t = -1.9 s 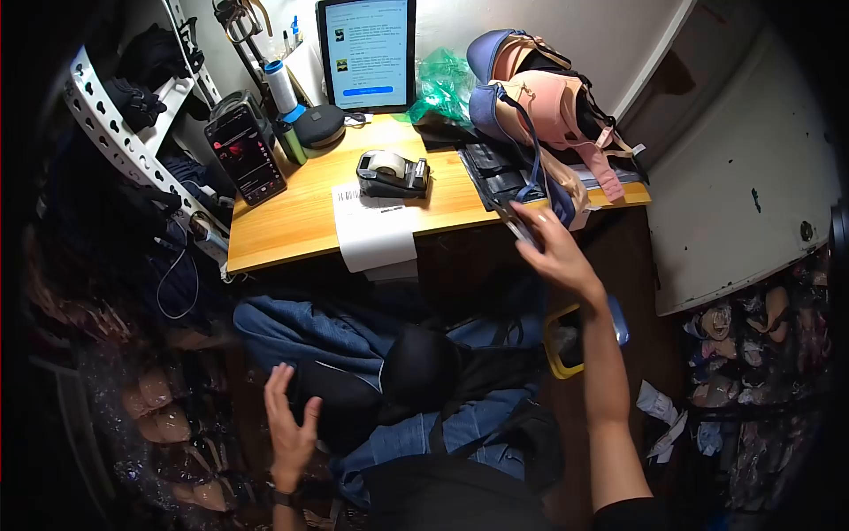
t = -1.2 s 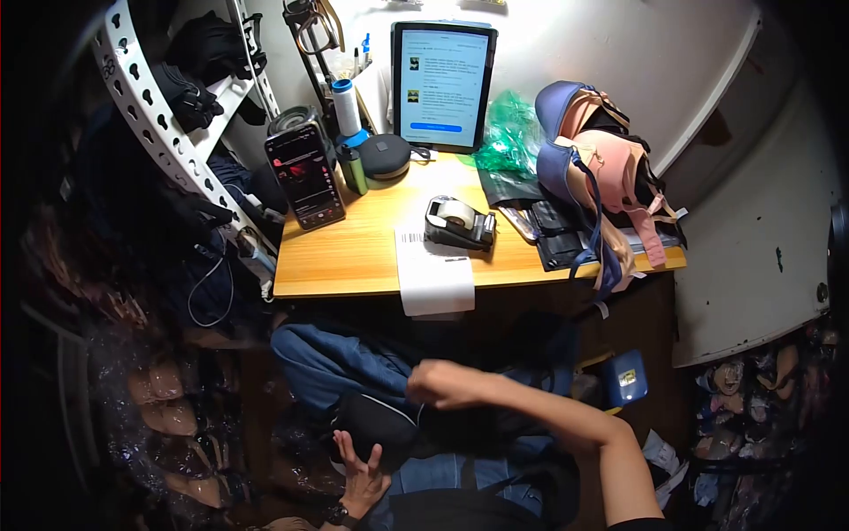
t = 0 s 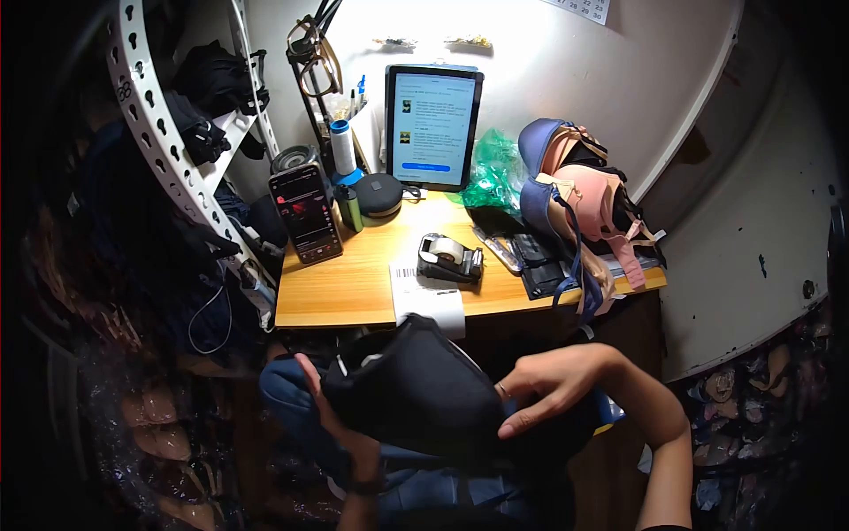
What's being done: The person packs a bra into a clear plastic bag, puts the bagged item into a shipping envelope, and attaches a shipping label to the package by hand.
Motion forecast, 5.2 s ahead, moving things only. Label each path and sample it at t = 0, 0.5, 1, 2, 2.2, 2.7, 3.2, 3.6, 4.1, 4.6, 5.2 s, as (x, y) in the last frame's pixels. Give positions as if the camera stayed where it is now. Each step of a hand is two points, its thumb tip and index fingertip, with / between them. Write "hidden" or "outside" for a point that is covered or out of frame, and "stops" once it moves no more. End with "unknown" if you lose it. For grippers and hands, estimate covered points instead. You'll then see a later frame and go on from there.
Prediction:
black bra: (424, 396) (444, 427) (467, 397) stops
clear plastic bag: hidden hidden hidden hidden hidden hidden hidden hidden hidden (558, 108) (559, 197)
green plastic bag: (495, 173) (495, 173) (490, 169) (512, 162) (507, 160) (507, 160) (512, 167) (508, 169) (509, 161) (510, 167) (498, 166)
left hand: (346, 392)/(311, 364) (405, 435)/(425, 424) (400, 450)/(409, 448) (520, 184)/(522, 178) (511, 190)/(513, 184) (512, 185)/(512, 186) (510, 155)/(503, 160) (514, 149)/(506, 149) (511, 198)/(514, 171) (519, 196)/(514, 187) (561, 357)/(565, 332)
right hand: (503, 440)/(491, 430) (481, 438)/(490, 425) (493, 169)/(502, 160) (523, 153)/(533, 164) (522, 164)/(535, 170) (528, 172)/(534, 169) (523, 156)/(528, 147) (521, 159)/(524, 149) (526, 147)/(526, 149) (609, 70)/(597, 72) (636, 181)/(627, 181)

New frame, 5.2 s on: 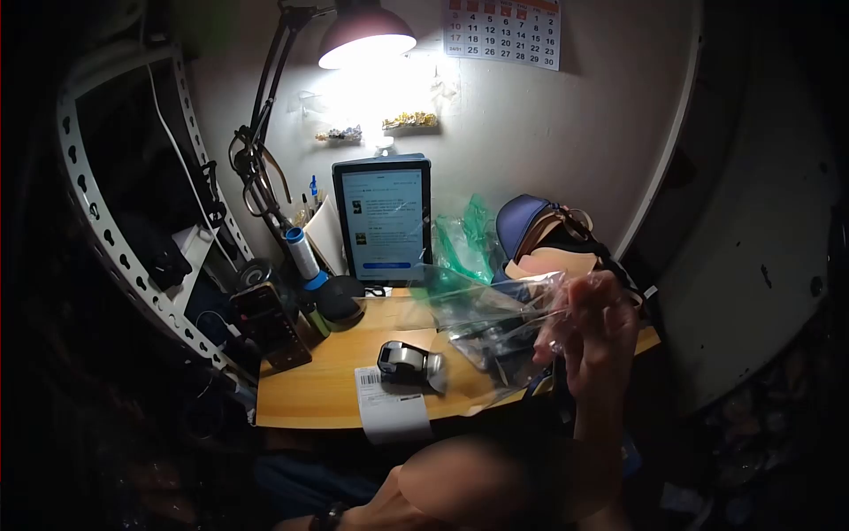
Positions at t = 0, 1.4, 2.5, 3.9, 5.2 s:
black bra: (471, 459) (471, 459) (471, 459) (435, 509) (475, 492)
clear plastic bag: (488, 325) (444, 471) (460, 462) (340, 516) (411, 510)
left hand: (500, 480)/(504, 457) (457, 481)/(464, 478) (454, 482)/(461, 482) (286, 509)/(292, 521) (399, 502)/(419, 501)
right hand: (583, 290)/(574, 288) (468, 505)/(474, 496) (468, 493)/(467, 485) (461, 507)/(455, 487) (498, 513)/(482, 501)

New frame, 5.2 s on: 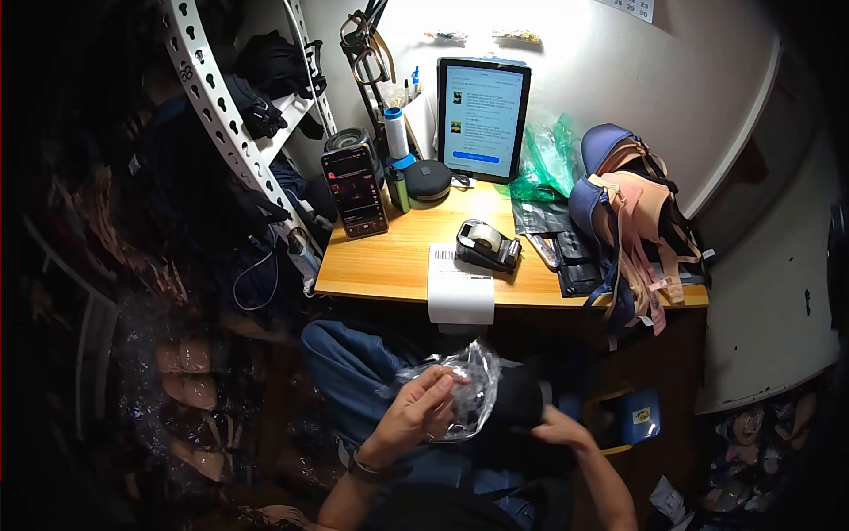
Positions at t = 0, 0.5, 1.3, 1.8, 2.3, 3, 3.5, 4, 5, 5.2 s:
black bra: (515, 398) (528, 419) (554, 382) (568, 411) (566, 426) (568, 423) (566, 419) (566, 405) (551, 400) (556, 400)
clear plastic bag: (458, 392) (534, 396) (563, 397) (574, 401) (582, 404) (581, 409) (566, 407) (563, 395) (549, 393) (554, 393)
left hand: (449, 379)/(469, 383) (507, 376)/(525, 376) (584, 472)/(606, 457) (534, 438)/(569, 402) (454, 434)/(473, 390) (555, 417)/(557, 384) (529, 424)/(534, 413) (505, 425)/(521, 402) (507, 446)/(534, 413) (512, 452)/(541, 419)
right hand: (526, 433)/(513, 417) (546, 444)/(541, 430) (559, 392)/(546, 386) (577, 391)/(570, 376) (579, 379)/(567, 379) (575, 397)/(568, 385) (566, 454)/(569, 440) (581, 416)/(564, 413) (543, 420)/(538, 418) (564, 400)/(532, 409)

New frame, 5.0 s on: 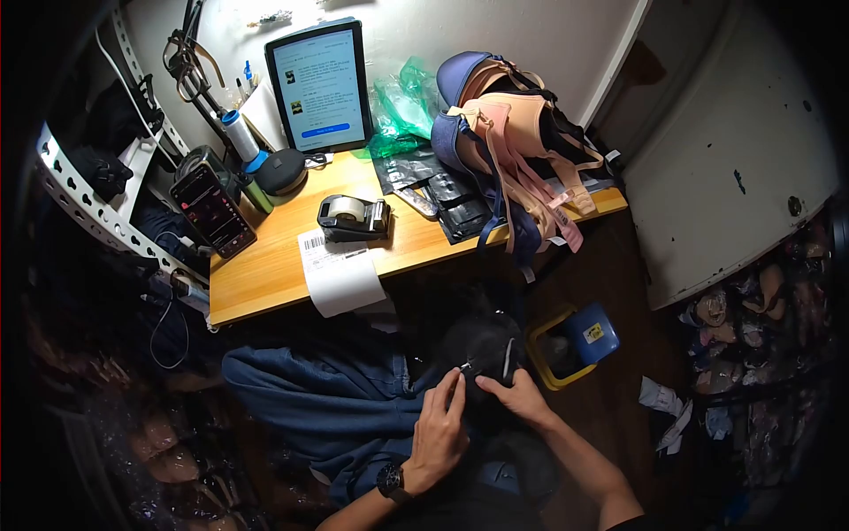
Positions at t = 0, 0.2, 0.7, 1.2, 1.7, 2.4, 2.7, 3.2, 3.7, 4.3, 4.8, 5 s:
black bra: (480, 356) (483, 356) (475, 359) (470, 361) (458, 366) (459, 350) (466, 347) (451, 372) stops
clear plastic bag: (478, 348) (481, 348) (475, 359) (458, 362) (447, 374) (457, 363) (464, 357) (420, 385) (420, 385) (420, 385) (447, 373) (459, 374)
black tape dispenser: (353, 218) (353, 218) (353, 218) (353, 218) (353, 218) (353, 218) (353, 218) (347, 220) (350, 239) stops
left hand: (453, 417)/(465, 377) (461, 421)/(474, 380) (432, 413)/(447, 374) (375, 393)/(387, 383) (375, 434)/(377, 423) (465, 368)/(436, 325) (468, 377)/(437, 328) (345, 286)/(318, 255) (361, 265)/(325, 210) (361, 264)/(372, 244) (392, 406)/(411, 376) (408, 416)/(435, 396)
right hand: (483, 377)/(479, 375) (494, 352)/(465, 370) (517, 378)/(528, 363) (548, 381)/(550, 378) (508, 439)/(507, 429) (470, 345)/(486, 324) (483, 353)/(496, 331) (354, 240)/(353, 189) (355, 236)/(378, 249) (410, 259)/(416, 277) (520, 365)/(524, 344) (518, 401)/(514, 382)

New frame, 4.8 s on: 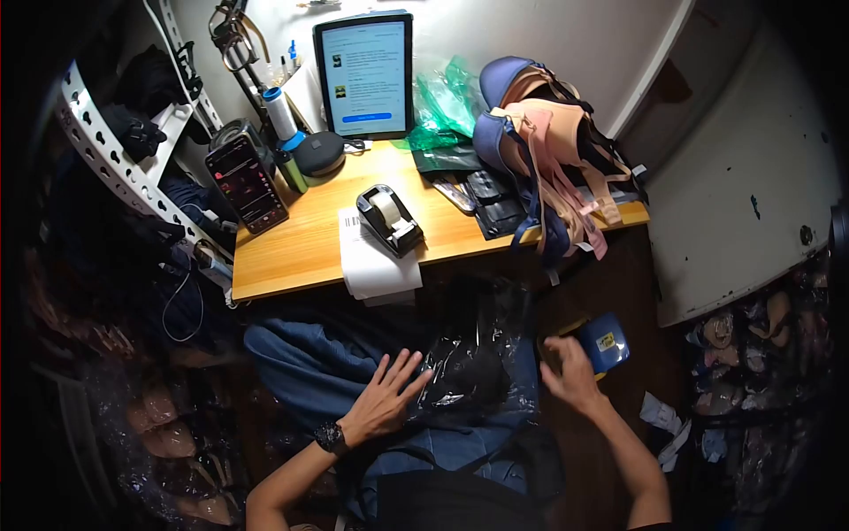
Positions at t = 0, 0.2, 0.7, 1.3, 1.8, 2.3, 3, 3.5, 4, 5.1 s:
black bra: (471, 365) (471, 365) (477, 359) (481, 356) (477, 362) (476, 366) (473, 370) (483, 379) (482, 356) (479, 350)
clear plastic bag: (471, 365) (480, 368) (483, 357) (486, 355) (478, 362) (477, 367) (473, 370) (481, 375) (481, 356) (475, 359)
left hand: (408, 396)/(433, 366) (422, 407)/(453, 389) (428, 404)/(437, 398) (438, 385)/(438, 388) (423, 383)/(420, 392) (430, 380)/(424, 386) (429, 378)/(426, 385) (429, 377)/(426, 386) (432, 382)/(425, 388) (399, 249)/(412, 223)
right hand: (537, 364)/(544, 345) (531, 401)/(530, 380) (536, 415)/(531, 407) (539, 390)/(540, 390) (534, 402)/(534, 412) (491, 288)/(490, 277) (474, 271)/(478, 269) (441, 390)/(451, 369) (436, 403)/(447, 379) (443, 388)/(450, 374)

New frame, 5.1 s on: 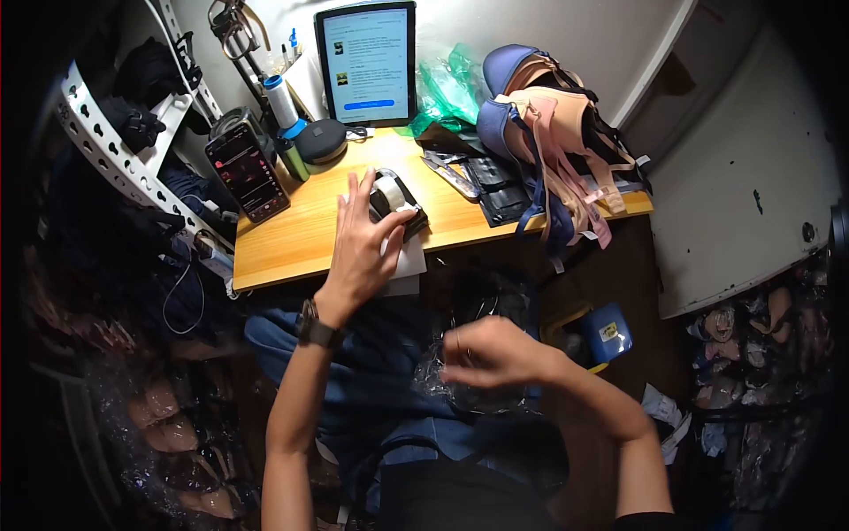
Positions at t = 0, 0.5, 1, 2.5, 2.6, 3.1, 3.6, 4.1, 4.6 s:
black bra: (484, 339) (489, 340) (494, 350) (496, 328) (490, 328) (486, 335) (487, 350) (481, 363) (498, 363)
clear plastic bag: (480, 348) (486, 344) (494, 353) (489, 332) (486, 333) (478, 343) (489, 353) (481, 363) (502, 363)
left hand: (403, 236)/(415, 210) (491, 391)/(484, 366) (489, 386)/(480, 346) (508, 363)/(512, 337) (511, 376)/(509, 347) (501, 396)/(503, 357) (484, 362)/(491, 365) (462, 379)/(473, 387) (516, 265)/(517, 238)
right hand: (448, 378)/(455, 363) (495, 385)/(497, 363) (486, 322)/(497, 312) (522, 402)/(529, 387) (521, 394)/(526, 380) (513, 364)/(523, 341) (482, 323)/(479, 328) (508, 199)/(502, 195) (522, 194)/(532, 195)

